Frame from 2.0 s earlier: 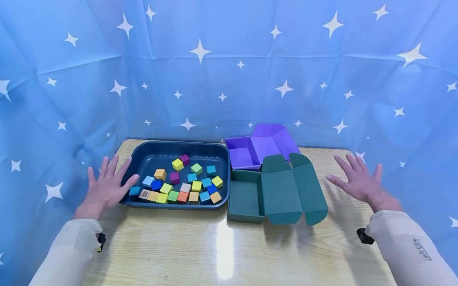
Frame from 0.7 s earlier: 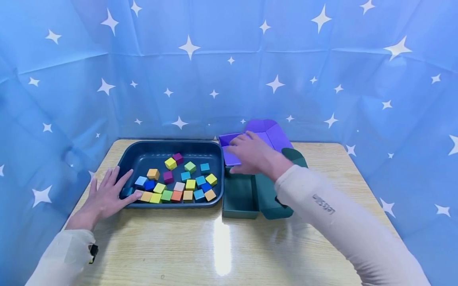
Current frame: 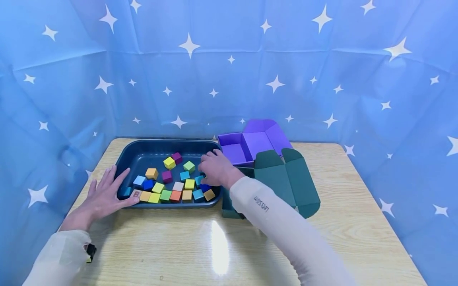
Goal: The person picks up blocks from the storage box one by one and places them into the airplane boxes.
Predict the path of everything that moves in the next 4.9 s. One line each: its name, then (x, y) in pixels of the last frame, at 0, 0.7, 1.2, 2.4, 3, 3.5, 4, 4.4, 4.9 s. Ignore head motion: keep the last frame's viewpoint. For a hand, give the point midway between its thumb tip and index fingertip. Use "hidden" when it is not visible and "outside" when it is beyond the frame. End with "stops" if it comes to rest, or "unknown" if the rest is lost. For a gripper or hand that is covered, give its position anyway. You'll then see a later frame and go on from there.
teal blue wooden cube: (199, 180) (197, 181) (196, 182) (230, 159) (233, 173) (230, 176) (229, 180) stops
right hand: (206, 178) (202, 182) (201, 181) (233, 165) (238, 176) stops

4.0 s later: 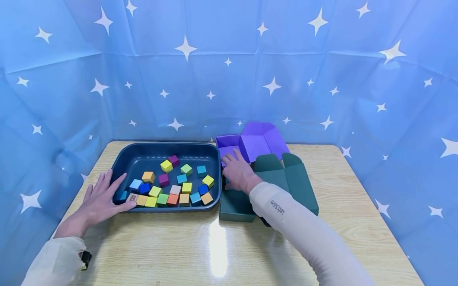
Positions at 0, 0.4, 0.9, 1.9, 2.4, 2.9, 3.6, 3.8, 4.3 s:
yellow wooden cube: (208, 181) (208, 181) (208, 181) (208, 181) (206, 182) (206, 178) (230, 167) (234, 172) (237, 180)
right hand: (230, 182) (233, 181) (233, 180) (209, 177) (210, 178) (211, 177) (237, 165) (240, 170) (242, 177)

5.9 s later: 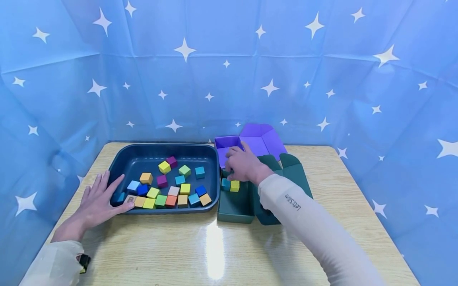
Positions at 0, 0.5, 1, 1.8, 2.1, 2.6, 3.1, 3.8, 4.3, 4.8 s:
teal wooden cube: (200, 172) (200, 172) (200, 172) (198, 172) (198, 171) (203, 166) (215, 165) (234, 170) (241, 181) (242, 185)
right hand: (233, 178) (215, 163) (202, 166) (202, 172) (201, 172) (205, 168) (220, 165) (239, 171) (249, 178) (250, 179)

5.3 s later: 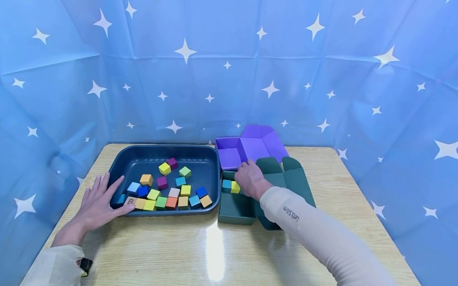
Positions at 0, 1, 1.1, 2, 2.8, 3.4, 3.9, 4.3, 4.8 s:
light green wooden cube: (185, 172) (185, 172) (185, 172) (185, 172) (185, 175) (187, 171) (198, 167) (224, 158) (235, 176)
right hand: (250, 184) (236, 174) (230, 173) (189, 175) (189, 174) (191, 171) (201, 167) (228, 162) (240, 177)

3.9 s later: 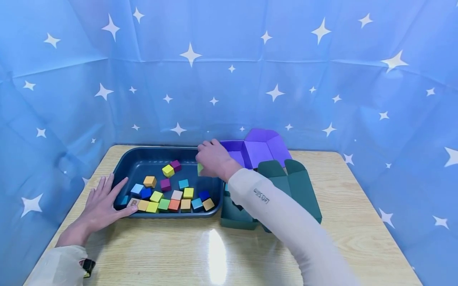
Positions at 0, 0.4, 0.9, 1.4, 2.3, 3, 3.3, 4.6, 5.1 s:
light green wooden cube: (201, 169) (227, 161) (238, 179) (232, 193) (228, 196) stops
right hand: (204, 170) (231, 165) (243, 180) (236, 193) (233, 196) (233, 196) (233, 187) (205, 196) (203, 196)

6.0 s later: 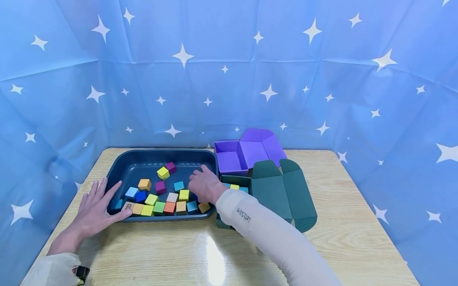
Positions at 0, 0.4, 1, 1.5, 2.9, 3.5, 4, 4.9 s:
dark blue wooden cube: (196, 197) (197, 196) (209, 180) (236, 182) (233, 201) (234, 201) hidden hidden
right hand: (200, 196) (199, 195) (214, 181) (240, 185) (235, 197) (225, 190) (202, 194) (179, 185)

